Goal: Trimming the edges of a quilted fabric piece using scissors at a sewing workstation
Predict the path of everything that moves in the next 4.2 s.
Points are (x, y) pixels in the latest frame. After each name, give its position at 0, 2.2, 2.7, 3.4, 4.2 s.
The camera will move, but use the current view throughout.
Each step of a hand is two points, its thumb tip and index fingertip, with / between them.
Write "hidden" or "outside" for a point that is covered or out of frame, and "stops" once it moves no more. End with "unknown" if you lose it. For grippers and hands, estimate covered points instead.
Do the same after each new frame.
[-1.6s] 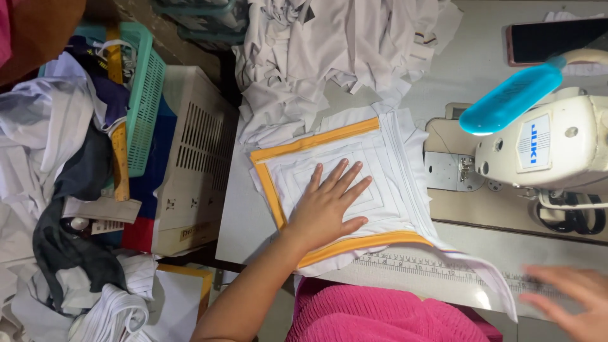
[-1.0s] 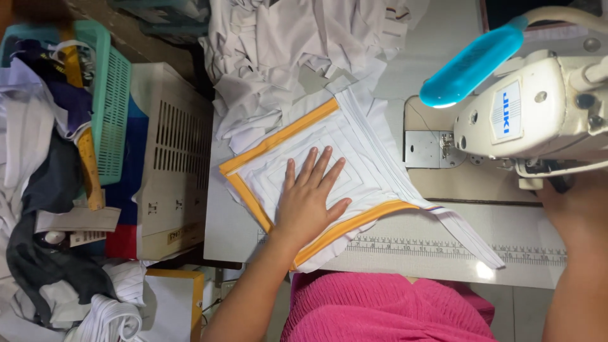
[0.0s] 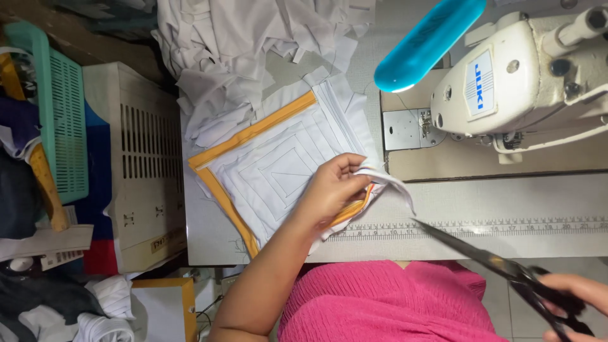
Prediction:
white quilted fabric square with yellow trim: (287, 171) (284, 184) (287, 189) (288, 187) (292, 187)
large black-handled scissors: (503, 268) (514, 280) (500, 275) (452, 274) (455, 272)
left hand: (371, 177)/(370, 166) (368, 289)/(366, 285) (370, 316)/(395, 323) (379, 315)/(402, 322) (377, 320)/(398, 325)
right hand: (548, 336)/(534, 284) (573, 298)/(563, 318) (566, 275)/(553, 307) (533, 302)/(495, 302) (532, 294)/(505, 300)

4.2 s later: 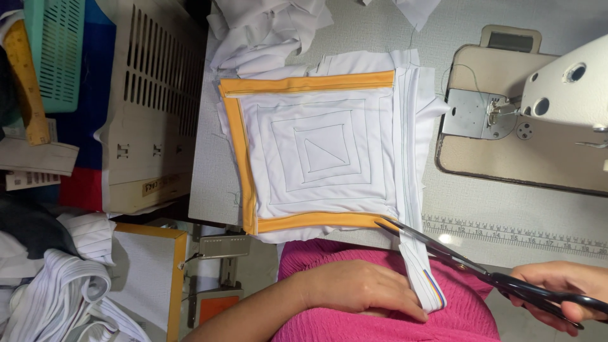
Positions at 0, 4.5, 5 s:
white quilted fabric square with yellow trim: (325, 149) (341, 151) (370, 48)
left hand: (399, 309)/(422, 319) (338, 78)/(330, 58) (390, 215)/(400, 189)

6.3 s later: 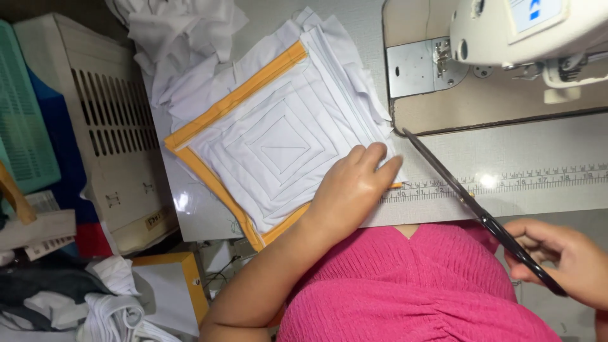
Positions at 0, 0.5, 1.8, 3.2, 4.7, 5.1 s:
white quilted fabric square with yellow trim: (282, 145) (295, 138) (305, 135) (278, 158) stops
large black-handled scissors: (473, 204) (462, 229) (465, 226) (435, 217) (428, 209) (425, 209)
left hand: (384, 179)/(394, 159) (397, 172)/(391, 169) (407, 147)/(404, 152) (367, 159)/(365, 173) (365, 162)/(362, 173) (364, 163)/(361, 174)
right hand: (508, 275)/(498, 240) (495, 298)/(490, 281) (524, 297)/(487, 276) (476, 286)/(459, 258) (463, 277)/(443, 245) (457, 276)/(442, 245)

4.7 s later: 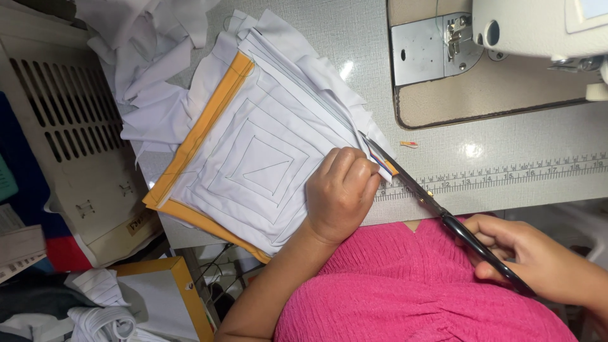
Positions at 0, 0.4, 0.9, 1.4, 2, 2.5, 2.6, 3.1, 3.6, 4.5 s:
large black-handled scissors: (430, 202) (428, 202) (427, 202) (406, 187) (410, 189) (409, 188) (409, 187) (414, 188) (415, 189) (408, 181)
left hand: (369, 163)/(366, 176) (368, 163)/(365, 176) (366, 161)/(369, 174) (364, 164)/(370, 174) (363, 142)/(375, 135) (382, 169)/(363, 149) (377, 166)/(362, 147) (371, 162)/(357, 149) (355, 150)/(356, 151) (358, 153)/(358, 153)
right hand: (468, 273)/(446, 239) (462, 271)/(445, 238) (464, 272)/(446, 241) (440, 255)/(435, 237) (444, 254)/(439, 239) (443, 252)/(434, 236) (442, 253)/(440, 238) (450, 258)/(441, 237) (446, 255)/(444, 237) (442, 245)/(433, 225)

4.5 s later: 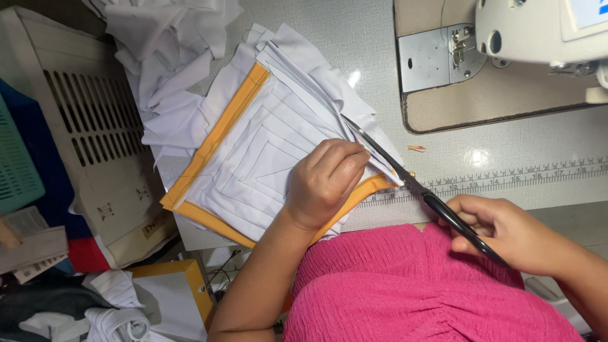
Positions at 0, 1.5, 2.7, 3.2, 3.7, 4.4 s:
white quilted fabric square with yellow trim: (279, 163) (309, 171) (279, 162) stops
large black-handled scissors: (414, 184) (405, 185) (430, 187) (429, 205) (406, 183) (399, 182)
left hand: (366, 155)/(367, 156) (355, 53)/(353, 31) (352, 142)/(354, 151) (354, 144)/(356, 155) (355, 144)/(356, 157) (351, 144)/(352, 154)
right hand: (449, 247)/(440, 227) (434, 241)/(430, 232) (474, 248)/(447, 236) (489, 271)/(446, 243) (442, 243)/(435, 237) (425, 239)/(429, 233)

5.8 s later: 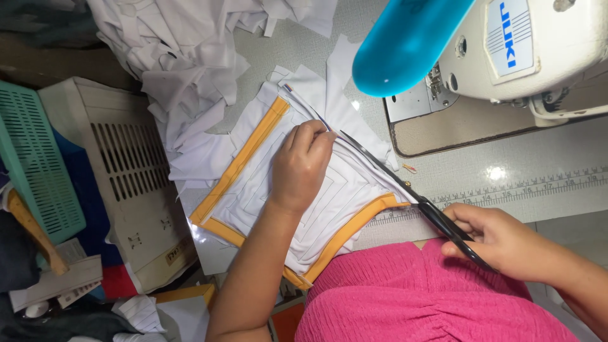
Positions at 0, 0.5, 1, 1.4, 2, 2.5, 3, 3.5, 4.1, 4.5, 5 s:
white quilted fabric square with yellow trim: (298, 190) (296, 190) (296, 189) (294, 193) (293, 194) (293, 194) (294, 193) (289, 197) (291, 198) (291, 196) (289, 202)
large black-handled scissors: (410, 192) (413, 191) (412, 191) (394, 179) (388, 177) (390, 177) (386, 173) (370, 164) (367, 164) (369, 165) (357, 156)
left hand: (329, 131)/(331, 136) (330, 131)/(327, 143) (330, 131)/(325, 146) (329, 133)/(325, 146) (329, 132)/(321, 147) (326, 132)/(326, 143) (326, 133)/(328, 142) (326, 138)/(327, 144) (325, 138)/(327, 143) (315, 132)/(318, 133) (310, 135)/(316, 140)
right hand: (442, 252)/(443, 239) (439, 251)/(454, 241) (442, 251)/(444, 239) (424, 230)/(424, 229) (416, 228)/(424, 227) (414, 230)/(429, 228) (415, 220)/(418, 219) (397, 209)/(406, 209) (394, 216)/(403, 214) (395, 217)/(405, 216) (382, 203)/(393, 207)

